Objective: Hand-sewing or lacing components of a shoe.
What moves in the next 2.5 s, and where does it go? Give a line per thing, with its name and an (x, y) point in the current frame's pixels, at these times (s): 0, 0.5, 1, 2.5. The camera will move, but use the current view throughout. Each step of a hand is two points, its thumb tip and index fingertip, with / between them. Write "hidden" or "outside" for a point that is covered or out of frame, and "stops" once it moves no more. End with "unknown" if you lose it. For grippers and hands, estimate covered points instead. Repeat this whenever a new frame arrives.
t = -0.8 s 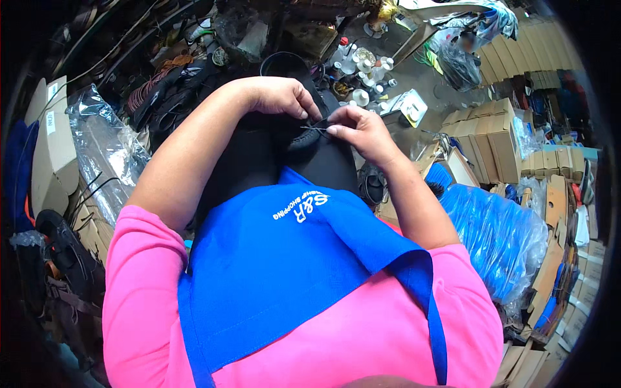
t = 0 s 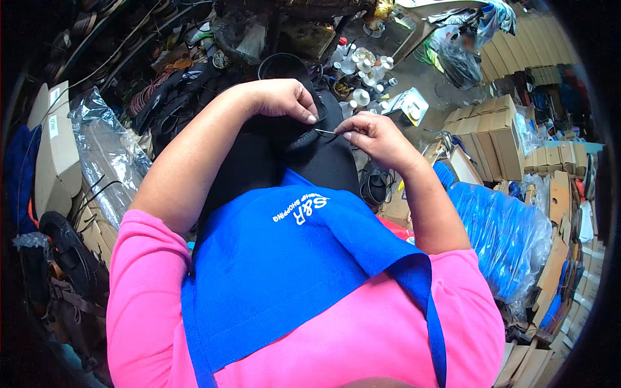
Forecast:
metal needle with black thread: (325, 131) (325, 131) (321, 131) (431, 142)
right hand: (348, 137)/(340, 133) (347, 135)/(339, 132) (331, 136)/(325, 131) (451, 156)/(437, 144)

